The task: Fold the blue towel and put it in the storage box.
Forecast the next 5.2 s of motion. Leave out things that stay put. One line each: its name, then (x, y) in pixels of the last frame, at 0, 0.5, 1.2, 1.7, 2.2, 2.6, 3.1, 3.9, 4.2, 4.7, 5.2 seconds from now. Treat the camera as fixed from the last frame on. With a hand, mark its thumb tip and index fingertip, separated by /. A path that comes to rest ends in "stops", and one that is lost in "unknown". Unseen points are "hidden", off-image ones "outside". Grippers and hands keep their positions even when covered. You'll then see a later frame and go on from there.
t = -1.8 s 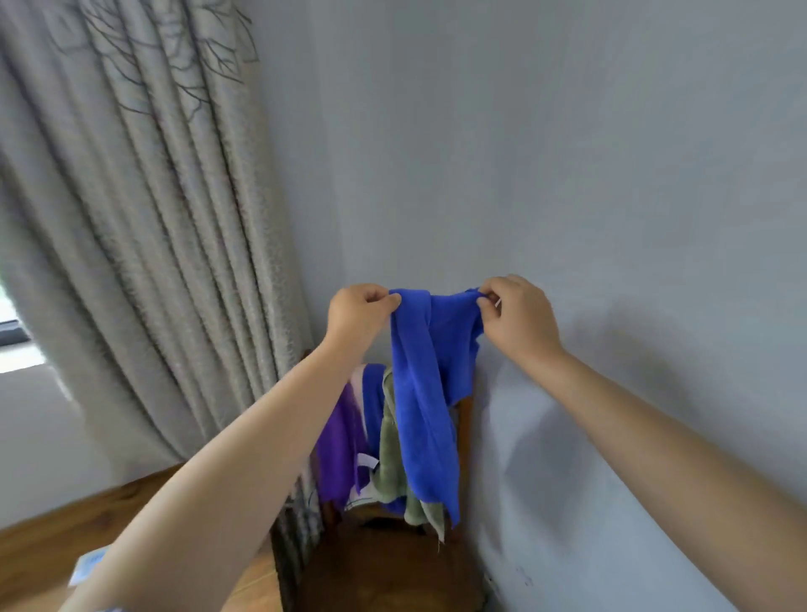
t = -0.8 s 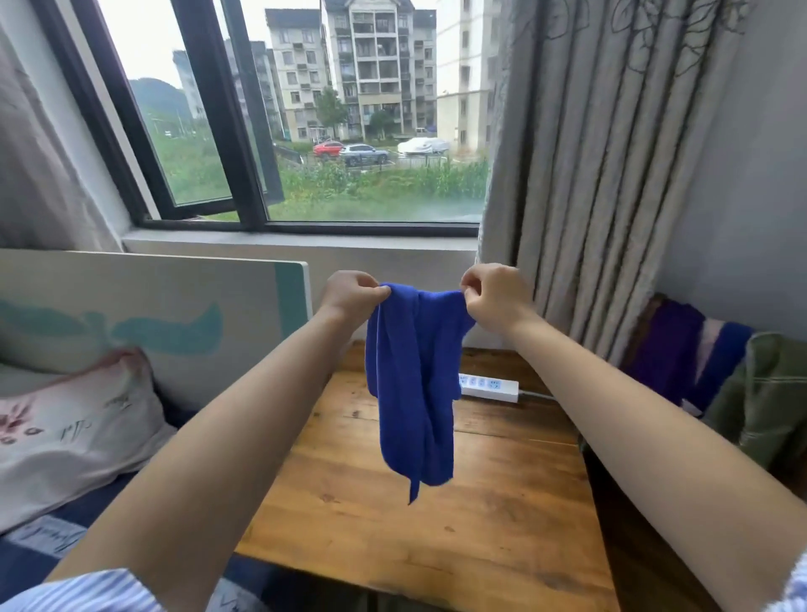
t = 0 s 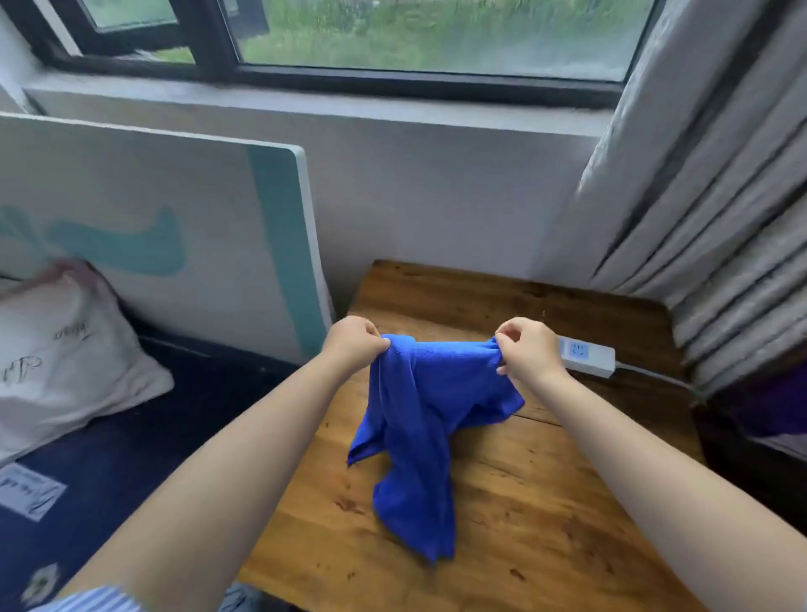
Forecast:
blue towel: (424, 416) (420, 417) (417, 426) (411, 413) (412, 408) (427, 368) (421, 252) (410, 374) (399, 431) (392, 479) (393, 477)
left hand: (379, 342)/(380, 352) (355, 380)/(352, 386) (353, 387)/(358, 387) (336, 352)/(342, 358) (340, 341)/(340, 341) (347, 263)/(344, 266) (337, 112)/(346, 117) (314, 399)/(317, 398) (288, 482)/(290, 485) (340, 441)/(335, 448) (357, 389)/(349, 387)
right hand: (502, 335)/(491, 339) (496, 400)/(485, 400) (481, 410)/(477, 403) (501, 388)/(496, 384) (509, 392)/(503, 388) (574, 301)/(571, 296) (555, 118)/(542, 122) (504, 442)/(505, 428) (484, 520)/(484, 521) (479, 457)/(483, 467) (494, 409)/(493, 408)

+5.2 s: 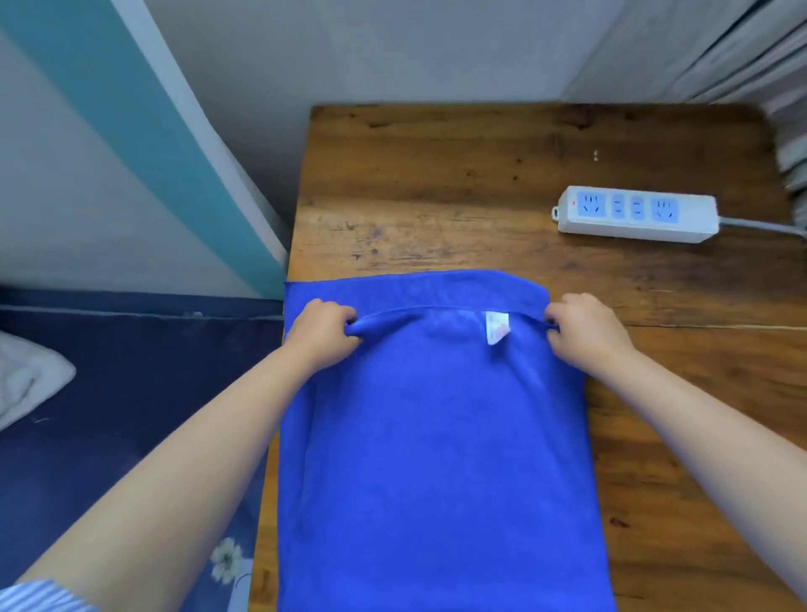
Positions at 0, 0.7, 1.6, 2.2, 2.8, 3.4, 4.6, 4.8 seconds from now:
blue towel: (441, 448) (425, 413) (423, 398) (421, 403) (423, 443) (425, 455) outside hidden
left hand: (352, 333)/(342, 340) (304, 310)/(296, 300) (309, 279)/(302, 284) (298, 263)/(291, 271) (260, 282)/(277, 273) (266, 341)/(266, 343) unknown
right hand: (559, 323)/(552, 319) (495, 301)/(494, 301) (525, 281)/(526, 285) (541, 275)/(541, 280) (549, 310)/(554, 322) (547, 353)/(533, 351) unknown

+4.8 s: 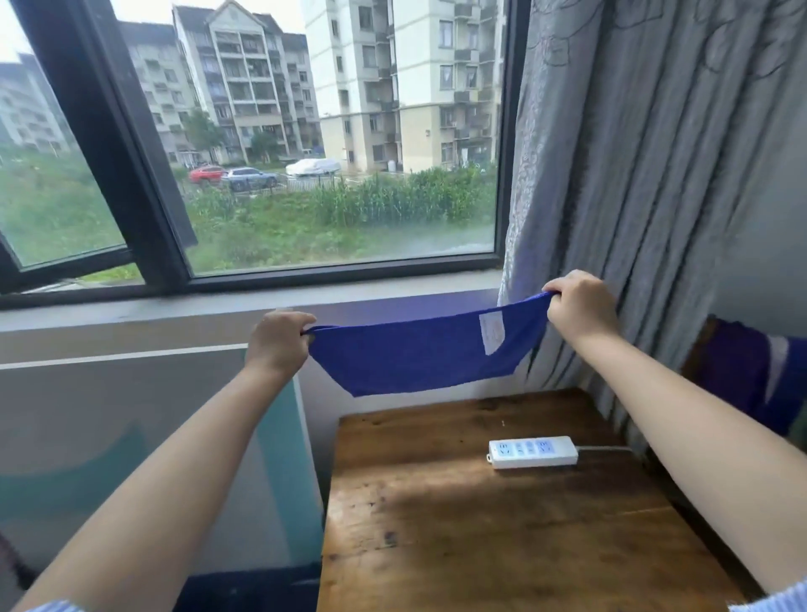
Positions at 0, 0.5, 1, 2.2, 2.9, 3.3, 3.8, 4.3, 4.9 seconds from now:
blue towel: (426, 351) (451, 422) (420, 420) (429, 603) outside (433, 608) (430, 609) (432, 532) (439, 578)
left hand: (307, 326)/(312, 317) (300, 323)/(306, 320) (295, 417)/(302, 415) outside (386, 534)/(375, 507) (376, 526)/(365, 501) (339, 508)/(341, 501) (340, 461)/(348, 453) outside
right hand: (568, 294)/(547, 288) (568, 294)/(547, 287) (533, 376)/(525, 375) outside (487, 530)/(490, 503) (425, 523)/(420, 495) (487, 489)/(480, 480) (504, 433)/(501, 433) (554, 578)/(550, 582)

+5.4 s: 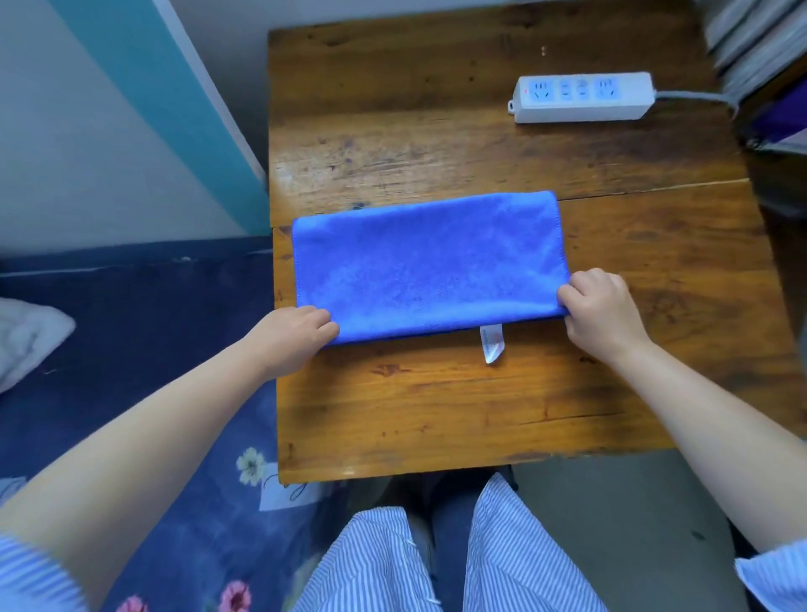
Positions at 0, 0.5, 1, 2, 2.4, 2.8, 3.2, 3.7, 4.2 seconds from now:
blue towel: (431, 268) (428, 265) (427, 275) (427, 272) (427, 272) (433, 261) (427, 245) (369, 249) (357, 255)
left hand: (311, 330)/(321, 329) (356, 287)/(358, 282) (375, 240)/(357, 210) (429, 305)/(403, 266) (441, 271)/(416, 230) (450, 250)/(422, 212) (420, 247)/(396, 213) (275, 314)/(253, 294) (284, 264)/(279, 260)
right hand: (593, 324)/(581, 314) (511, 277)/(501, 272) (443, 241)/(442, 204) (540, 289)/(563, 264) (534, 285)/(550, 283) (542, 255)/(559, 244) (514, 215)/(514, 208) (326, 270)/(332, 257) (360, 240)/(358, 234)

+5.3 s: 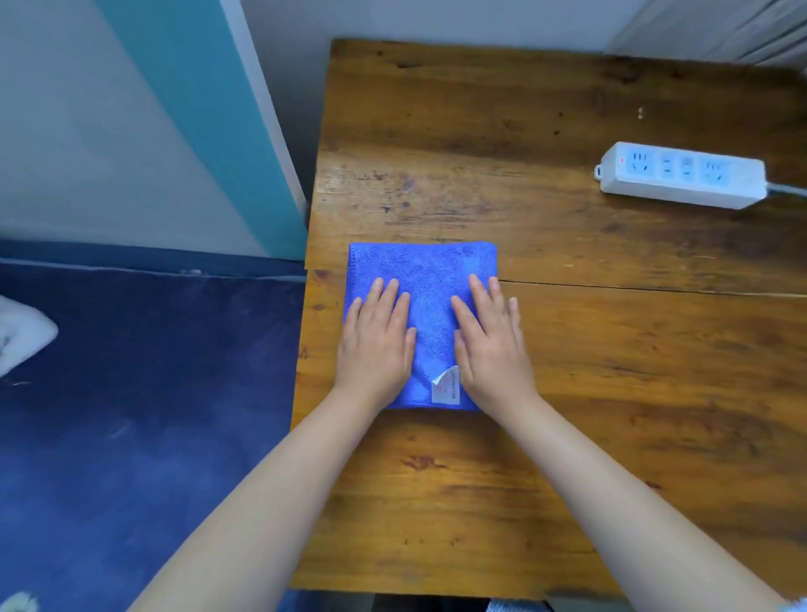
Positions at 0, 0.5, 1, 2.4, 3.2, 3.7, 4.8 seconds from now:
blue towel: (425, 324) (421, 320) (422, 319) outside hidden hidden outside
left hand: (411, 326)/(401, 289) (393, 357)/(373, 300) (377, 442)/(385, 403) outside unknown
right hand: (461, 336)/(455, 303) (461, 334)/(461, 292) (496, 404)/(478, 397) outside unknown

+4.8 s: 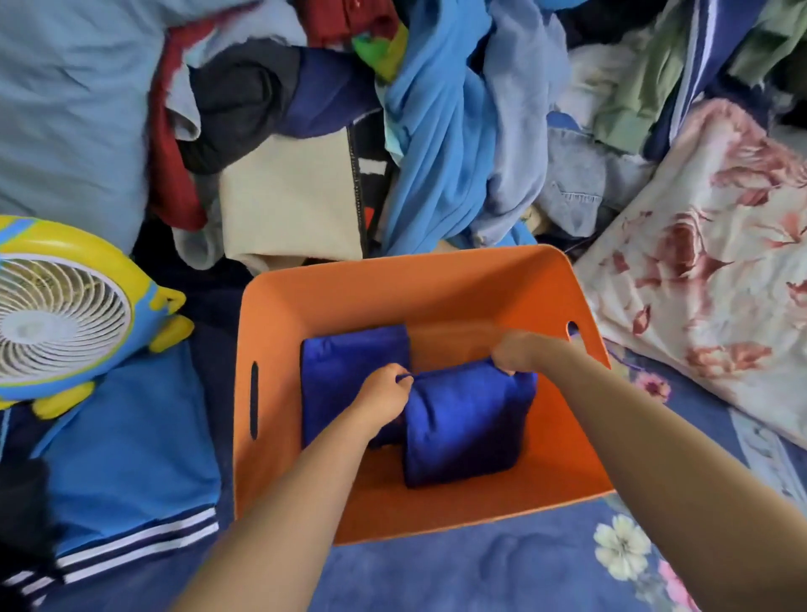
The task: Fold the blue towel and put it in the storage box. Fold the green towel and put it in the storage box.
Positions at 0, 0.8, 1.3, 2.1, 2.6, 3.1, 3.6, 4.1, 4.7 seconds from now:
blue towel: (467, 420) (453, 381) (459, 381) (453, 381) (450, 379) (454, 376) (480, 384) stops
left hand: (404, 375)/(407, 378) (426, 365)/(395, 346) (430, 371)/(411, 365) (413, 348)/(397, 329) (429, 375)/(412, 342) (428, 381)/(411, 343) (447, 339)/(436, 326) unknown
right hand: (505, 363)/(497, 366) (476, 351)/(503, 326) (481, 333)/(495, 338) (463, 359)/(475, 328) (459, 356)/(472, 325) (442, 371)/(451, 343) (514, 335)/(508, 308) unknown

